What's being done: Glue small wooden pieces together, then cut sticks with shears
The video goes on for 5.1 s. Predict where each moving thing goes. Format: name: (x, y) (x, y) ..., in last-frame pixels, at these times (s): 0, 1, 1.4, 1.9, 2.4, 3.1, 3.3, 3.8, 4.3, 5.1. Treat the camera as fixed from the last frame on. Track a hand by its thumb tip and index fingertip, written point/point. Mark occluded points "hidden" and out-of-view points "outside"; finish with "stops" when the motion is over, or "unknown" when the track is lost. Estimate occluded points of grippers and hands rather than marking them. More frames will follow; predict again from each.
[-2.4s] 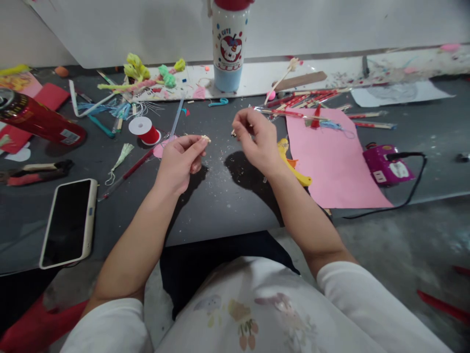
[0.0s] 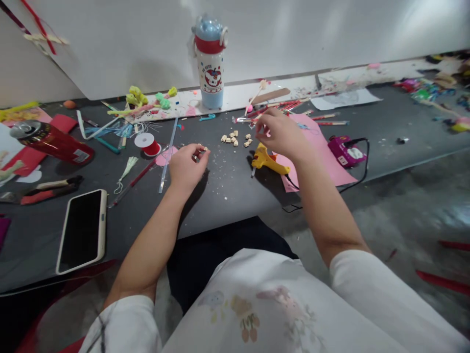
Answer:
yellow hot glue gun: (264, 159) (267, 149) (264, 115) (230, 122) (225, 129) (234, 125) (235, 128) (235, 132) stops
small glued wooden assembly: (206, 149) (205, 147) (207, 146) (214, 153) (218, 156) (190, 137) stops
left hand: (206, 153)/(205, 151) (205, 151)/(204, 149) (208, 150)/(206, 149) (215, 156)/(212, 155) (219, 159)/(220, 158) (192, 135)/(190, 135) stops
right hand: (258, 136)/(254, 133) (270, 156)/(274, 150) (266, 120)/(263, 132) (221, 143)/(223, 135) (218, 155)/(216, 142) (227, 144)/(226, 145) (230, 147)/(231, 149) (230, 152)/(237, 159) stops

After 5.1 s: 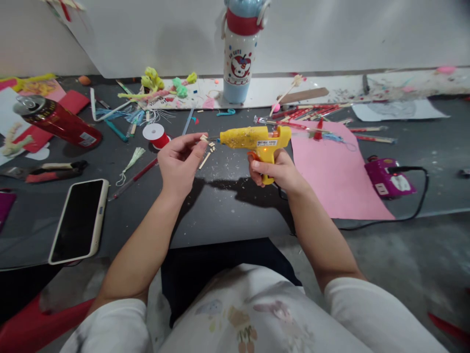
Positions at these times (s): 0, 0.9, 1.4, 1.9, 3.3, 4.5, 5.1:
yellow hot glue gun: (260, 144) (256, 149) (276, 148) (286, 170) (290, 168) stops
small glued wooden assembly: (204, 138) (204, 138) (203, 137) (203, 137) (204, 137) (178, 127) (181, 126)
left hand: (206, 139)/(205, 136) (206, 139)/(204, 137) (206, 139)/(204, 137) (205, 139)/(203, 136) (206, 139)/(206, 137) (182, 123)/(182, 125) (184, 123)/(184, 125)
right hand: (250, 164)/(256, 170) (247, 167)/(252, 168) (279, 163)/(283, 147) (282, 168)/(285, 162) (219, 147)/(216, 147) (195, 162)/(195, 161) (202, 159)/(203, 161)

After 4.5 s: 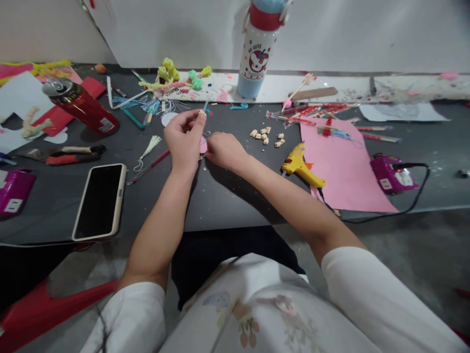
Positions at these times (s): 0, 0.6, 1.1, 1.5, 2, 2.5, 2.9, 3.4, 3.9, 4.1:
small glued wooden assembly: (202, 113) (204, 112) (230, 127) (237, 135) (239, 135) (239, 134) (239, 134) (239, 136) stops
tiny wooden piece: hidden hidden (244, 127) (244, 133) (243, 134) (242, 134) (241, 133) (241, 136) stops
left hand: (208, 109)/(203, 112) (208, 109)/(205, 113) (235, 129)/(231, 127) (241, 138)/(238, 134) (243, 140)/(240, 134) (243, 139)/(239, 135) (242, 136)/(238, 133) (243, 138)/(238, 137) (244, 142)/(240, 141) (244, 142)/(240, 142)
right hand: (210, 151)/(209, 150) (217, 148)/(218, 150) (245, 129)/(243, 132) (246, 136)/(244, 137) (244, 141)/(243, 138) (245, 139)/(243, 139) (244, 136)/(242, 137) (243, 138)/(243, 140) stops

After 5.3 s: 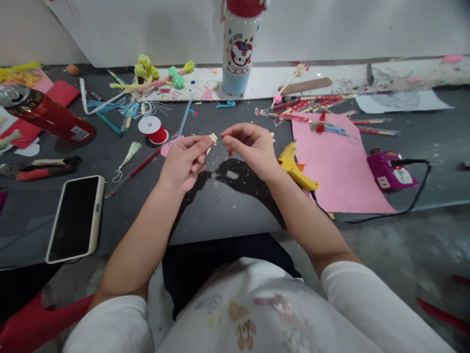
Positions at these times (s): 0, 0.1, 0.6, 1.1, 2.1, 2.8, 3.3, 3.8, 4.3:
left hand: (215, 136)/(212, 143) (214, 136)/(211, 140) (219, 143)/(216, 143) (215, 140)/(214, 141) (213, 136)/(212, 140) (216, 140)/(214, 137) (220, 143)/(218, 141) stops
right hand: (221, 137)/(219, 139) (224, 131)/(218, 144) (214, 155)/(219, 154) (216, 146)/(218, 147) (235, 124)/(240, 128) (217, 148)/(223, 159) (219, 146)/(221, 143) stops

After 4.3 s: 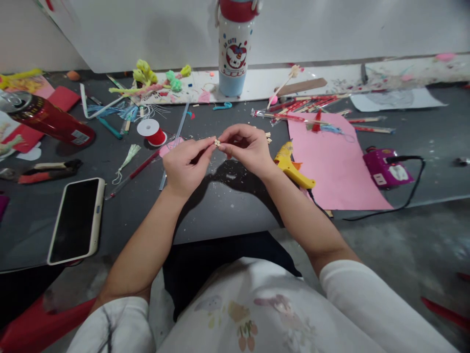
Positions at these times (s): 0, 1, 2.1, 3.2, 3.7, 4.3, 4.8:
yellow hot glue gun: (288, 161) (288, 161) (284, 163) (272, 111) (261, 124) (253, 132) (251, 133)
small glued wooden assembly: (217, 142) (209, 139) (217, 145) (210, 139) (199, 131) stops
tiny wooden piece: (218, 142) (210, 139) (218, 145) (211, 140) (200, 131) stops
left hand: (215, 146)/(217, 140) (209, 142)/(208, 137) (215, 149)/(216, 145) (215, 139)/(211, 138) (199, 136)/(194, 128) (194, 126)/(197, 128) (198, 130)/(198, 129)
right hand: (216, 149)/(220, 142) (218, 151)/(217, 148) (281, 175)/(294, 164) (268, 113)/(258, 131) (264, 132)/(249, 148) (258, 142)/(244, 153) (254, 143)/(246, 157)

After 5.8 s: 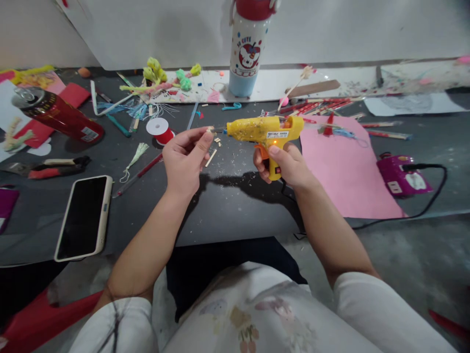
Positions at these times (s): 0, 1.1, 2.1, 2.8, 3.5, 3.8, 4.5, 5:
yellow hot glue gun: (269, 135) (269, 135) (268, 135) (268, 135) (280, 133) (285, 161) stops
right hand: (268, 145)/(259, 162) (268, 146)/(259, 162) (268, 145)/(260, 163) (266, 145)/(260, 163) (280, 145)/(283, 138) (286, 172)/(298, 163) (221, 140)/(222, 140) (221, 140)/(220, 133)

